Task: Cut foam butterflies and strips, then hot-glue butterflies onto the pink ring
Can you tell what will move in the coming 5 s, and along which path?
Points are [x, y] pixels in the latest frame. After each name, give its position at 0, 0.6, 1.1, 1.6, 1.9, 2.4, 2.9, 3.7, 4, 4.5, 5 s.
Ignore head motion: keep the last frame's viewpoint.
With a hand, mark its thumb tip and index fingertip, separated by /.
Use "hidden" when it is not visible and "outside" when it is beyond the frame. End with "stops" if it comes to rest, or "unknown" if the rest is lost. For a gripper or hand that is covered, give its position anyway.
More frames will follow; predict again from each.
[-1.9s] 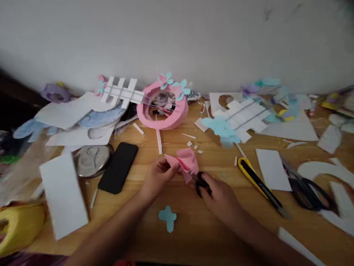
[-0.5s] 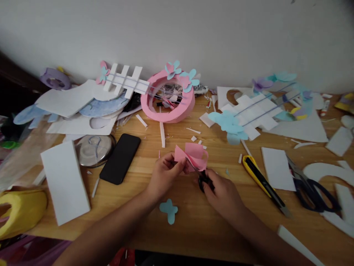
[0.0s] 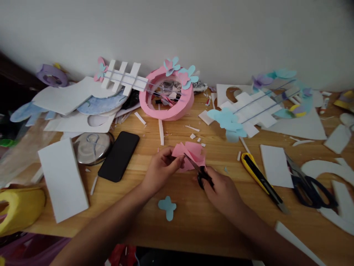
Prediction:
pink foam sheet: [190, 155] [192, 155] [191, 154] [192, 154] [193, 153] [194, 153] [195, 154] [196, 151] [197, 152] [198, 152] [201, 150]
left hand: [186, 156]/[183, 160] [186, 157]/[183, 159] [187, 157]/[183, 159] [184, 159]/[183, 160] [184, 156]/[185, 157] [183, 160]/[185, 161] [183, 156]/[182, 158] [191, 163]/[187, 164] [189, 161]/[186, 164] stops

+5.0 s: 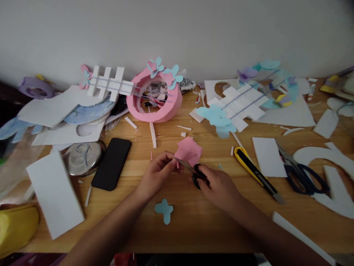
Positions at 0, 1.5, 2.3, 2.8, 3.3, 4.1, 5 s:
left hand: [178, 161]/[178, 165] [176, 159]/[174, 159] [176, 160]/[174, 161] [179, 161]/[176, 162] stops

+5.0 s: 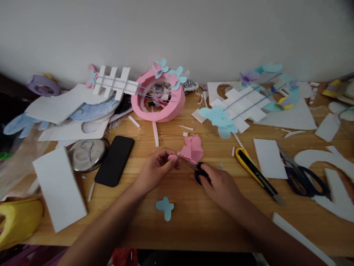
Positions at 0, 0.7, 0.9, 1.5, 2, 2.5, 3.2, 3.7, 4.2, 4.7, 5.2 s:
small black-handled scissors: [197, 169] [197, 172] [197, 171] [196, 171] [196, 171] [196, 171] [197, 171] [197, 170] [224, 185] [198, 170] [196, 169]
left hand: [181, 158]/[179, 161] [177, 155]/[178, 158] [178, 157]/[179, 159] [177, 159]/[180, 160] [175, 159]/[178, 163] [175, 159]/[177, 163] [180, 156]/[178, 159] [179, 156]/[175, 158] [175, 152]/[175, 157] [177, 157]/[173, 157] [177, 156]/[177, 158]
right hand: [202, 174]/[197, 172] [199, 179]/[197, 173] [199, 177]/[197, 171] [201, 176]/[195, 171] [200, 177]/[195, 171] [200, 176]/[196, 171] [200, 174]/[196, 169] [202, 174]/[197, 170] [207, 193]/[209, 179] [202, 175]/[200, 171] [201, 172]/[199, 168]

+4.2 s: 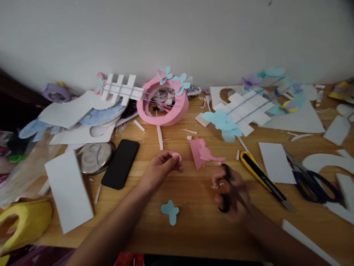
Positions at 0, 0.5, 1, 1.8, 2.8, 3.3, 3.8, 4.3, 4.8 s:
small black-handled scissors: [230, 189] [202, 174] [200, 173] [211, 179] [204, 189] [210, 178] [207, 178] [201, 193] [193, 177]
small pink foam butterfly: [176, 157] [177, 159] [180, 159] [191, 170] [191, 179] [196, 177] [193, 177] [172, 212] [165, 216]
left hand: [180, 156]/[179, 160] [182, 160]/[178, 160] [182, 159]/[182, 161] [190, 165]/[188, 173] [200, 185]/[190, 184] [197, 176]/[196, 183] [196, 175]/[195, 181] [173, 208]/[164, 211] [166, 214]/[156, 220]
right hand: [213, 197]/[214, 183] [207, 178]/[205, 175] [206, 176]/[204, 171] [207, 182]/[203, 167] [203, 186]/[196, 179] [199, 177]/[201, 175] [205, 182]/[200, 176] [202, 189]/[198, 184] [205, 183]/[198, 175]

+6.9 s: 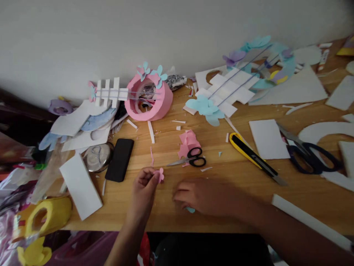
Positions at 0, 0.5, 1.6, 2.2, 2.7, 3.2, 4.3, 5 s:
small pink foam butterfly: [160, 175] [146, 131] [155, 135] stops
light blue foam butterfly: [190, 208] [164, 135] [161, 135] stops
left hand: [160, 172]/[157, 175] [147, 130]/[146, 130] [155, 132]/[150, 128] [155, 132]/[154, 132] [155, 132]/[156, 132] [156, 132]/[156, 132] [156, 132]/[157, 133] [144, 130]/[154, 133]
right hand: [181, 202]/[177, 204] [164, 127]/[161, 124] [160, 132]/[157, 128] [158, 131]/[161, 131] [158, 131]/[159, 130] stops

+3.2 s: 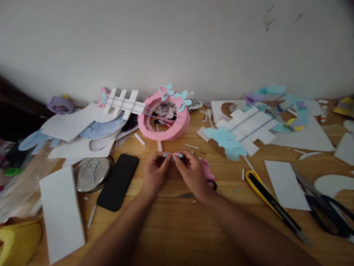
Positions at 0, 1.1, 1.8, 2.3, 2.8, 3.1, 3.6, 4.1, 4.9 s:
left hand: [172, 157]/[170, 156] [172, 157]/[171, 156] [159, 152]/[168, 156] [168, 156]/[170, 154] [170, 157]/[170, 153] stops

